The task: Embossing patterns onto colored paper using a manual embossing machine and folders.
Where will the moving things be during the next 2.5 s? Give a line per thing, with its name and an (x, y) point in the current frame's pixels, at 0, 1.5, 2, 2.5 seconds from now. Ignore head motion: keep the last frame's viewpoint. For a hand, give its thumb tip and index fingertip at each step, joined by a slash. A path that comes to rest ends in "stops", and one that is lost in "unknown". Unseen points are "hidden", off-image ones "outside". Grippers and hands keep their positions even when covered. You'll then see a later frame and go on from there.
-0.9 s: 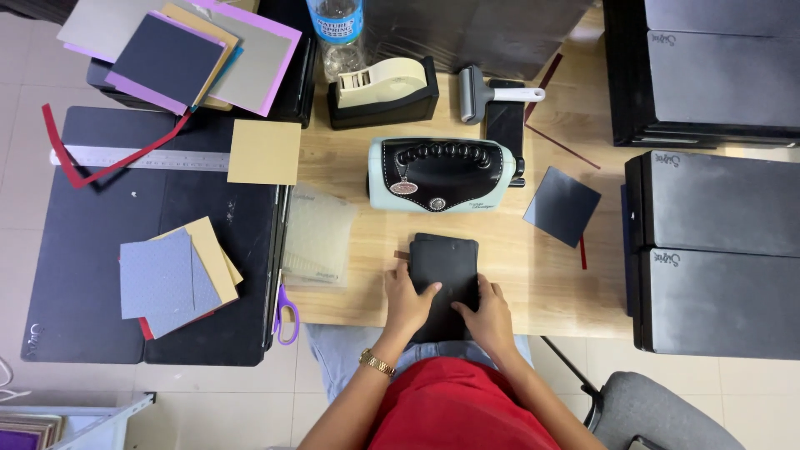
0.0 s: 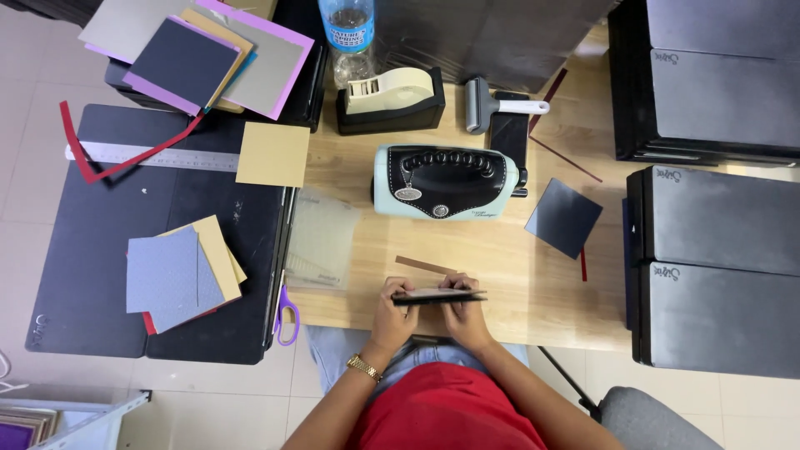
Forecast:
black embossing plate stack: (438, 297) (431, 249) (430, 246) (431, 268)
mint and black embossing machine: (444, 183) (442, 182) (437, 185) (440, 209)
left hand: (419, 297)/(404, 290) (437, 261)/(410, 225) (435, 251)/(401, 214) (437, 272)/(404, 235)
right hand: (441, 296)/(455, 288) (469, 178)/(496, 145) (440, 167)/(438, 156) (448, 198)/(443, 186)

